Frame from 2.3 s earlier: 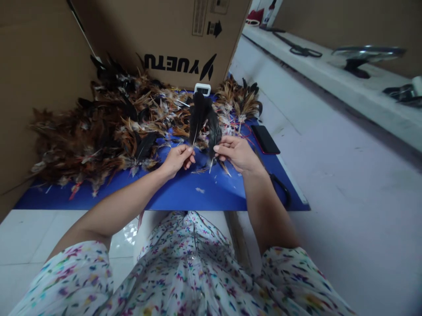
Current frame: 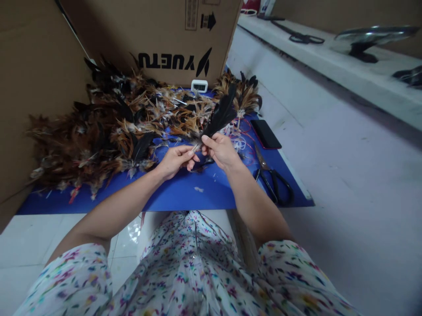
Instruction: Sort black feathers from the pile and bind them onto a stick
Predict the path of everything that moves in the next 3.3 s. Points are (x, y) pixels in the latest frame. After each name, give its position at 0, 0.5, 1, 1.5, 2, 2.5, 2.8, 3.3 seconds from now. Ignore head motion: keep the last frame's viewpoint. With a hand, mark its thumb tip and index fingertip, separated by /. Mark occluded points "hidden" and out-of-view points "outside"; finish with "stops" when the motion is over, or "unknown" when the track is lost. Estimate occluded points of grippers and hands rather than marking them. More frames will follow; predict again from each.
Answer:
bunch of long black feathers: (220, 114) (207, 116) (193, 106) (192, 109) (194, 107) (206, 110) (206, 113) (208, 115)
narrow black feather: hidden hidden (219, 143) (218, 145) (215, 121) (194, 119) (194, 118) (199, 119)
left hand: (197, 152)/(199, 153) (197, 157)/(197, 162) (192, 145)/(190, 152) (191, 145)/(190, 151) (192, 145)/(190, 152) (193, 147)/(192, 153) (194, 148)/(192, 155) (196, 150)/(193, 160)
right hand: (201, 136)/(209, 143) (194, 146)/(199, 149) (229, 151)/(228, 152) (227, 161)/(226, 163) (216, 146)/(224, 142) (192, 139)/(200, 142) (192, 144)/(201, 146) (191, 145)/(201, 147)

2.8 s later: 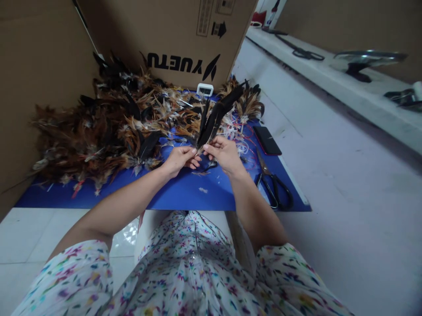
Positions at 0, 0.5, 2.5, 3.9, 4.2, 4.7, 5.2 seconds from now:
bunch of long black feathers: (216, 116) (217, 117) (208, 111) (209, 114) (211, 116) (224, 122) (221, 120)

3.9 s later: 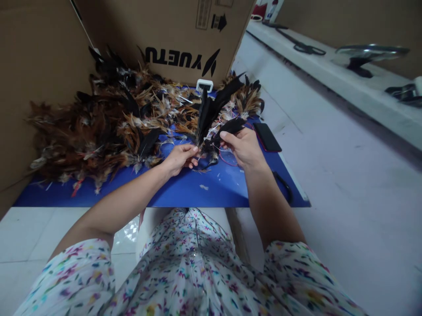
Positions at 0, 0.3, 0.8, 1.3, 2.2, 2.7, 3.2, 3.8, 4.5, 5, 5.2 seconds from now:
bunch of long black feathers: (210, 111) (212, 113) (225, 119) (222, 116) (202, 109) (226, 114) (228, 122) (226, 121) (224, 125) (223, 128) (224, 132)
white binding string: (212, 134) (214, 134) (213, 137) (211, 136) (228, 133) (203, 149) (202, 151) stops
left hand: (203, 148)/(199, 153) (201, 151)/(198, 154) (205, 152)/(203, 158) (205, 150)/(199, 156) (194, 142)/(194, 149) (205, 145)/(196, 155) (205, 148)/(197, 158) (207, 150)/(199, 150) (206, 148)/(196, 151) (199, 150)/(195, 151) (198, 152)/(196, 155)
right hand: (218, 130)/(223, 136) (218, 129)/(224, 136) (219, 131)/(223, 137) (220, 133)/(232, 116) (228, 130)/(232, 133) (201, 149)/(205, 151) (205, 150)/(206, 157) (204, 151)/(205, 157) (201, 154)/(205, 159) (201, 150)/(204, 156) (201, 149)/(204, 156)

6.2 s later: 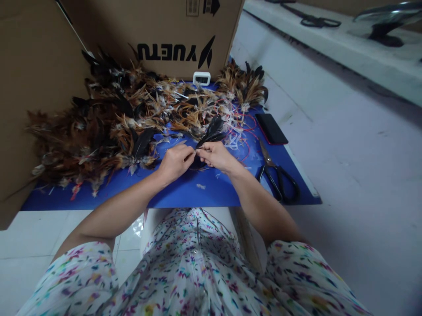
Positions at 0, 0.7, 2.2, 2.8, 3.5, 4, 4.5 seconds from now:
bunch of long black feathers: (212, 133) (184, 124) (180, 137) (182, 136) (179, 135) (177, 135) (182, 135)
right hand: (196, 151)/(201, 157) (199, 153)/(201, 157) (198, 154)/(197, 157) (200, 157)/(191, 150) (196, 156)/(194, 158) (195, 157)/(194, 160) (197, 153)/(191, 150)

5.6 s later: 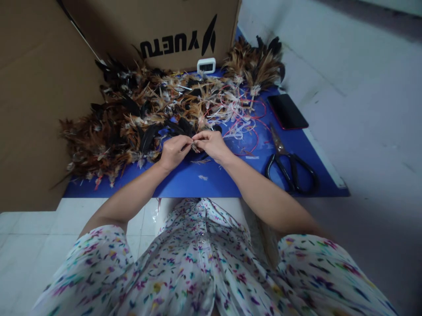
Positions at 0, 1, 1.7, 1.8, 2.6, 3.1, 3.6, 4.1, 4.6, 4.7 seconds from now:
bunch of long black feathers: (183, 128) (184, 127) (182, 126) (181, 125) (181, 125) (184, 127) (183, 132) (183, 114) (183, 112) (178, 112)
right hand: (191, 143)/(192, 140) (192, 143)/(192, 142) (200, 139)/(199, 137) (201, 138)/(200, 137) (195, 136)/(196, 137) (200, 135)/(200, 137) (193, 132)/(194, 136) (194, 134)/(196, 139) stops

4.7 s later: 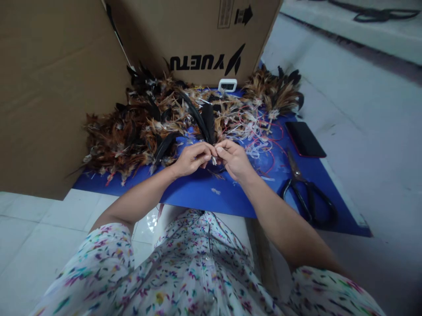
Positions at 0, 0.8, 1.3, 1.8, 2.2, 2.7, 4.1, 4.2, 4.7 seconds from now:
bunch of long black feathers: (204, 123) (221, 113) (227, 113) (227, 114) (219, 114) (203, 116) stops
white binding string: (215, 155) (215, 152) (214, 153) (216, 148) (215, 146) (208, 141) (206, 134) stops
left hand: (213, 158)/(207, 162) (215, 154)/(206, 152) (216, 151)/(210, 152) (215, 150)/(208, 158) (211, 146)/(207, 155) (206, 141)/(203, 152) (202, 134)/(200, 146) stops
right hand: (215, 147)/(217, 151) (213, 148)/(220, 148) (212, 150)/(219, 148) (222, 140)/(222, 146) (225, 139)/(221, 148) (218, 146)/(219, 148) (213, 95)/(213, 94) stops

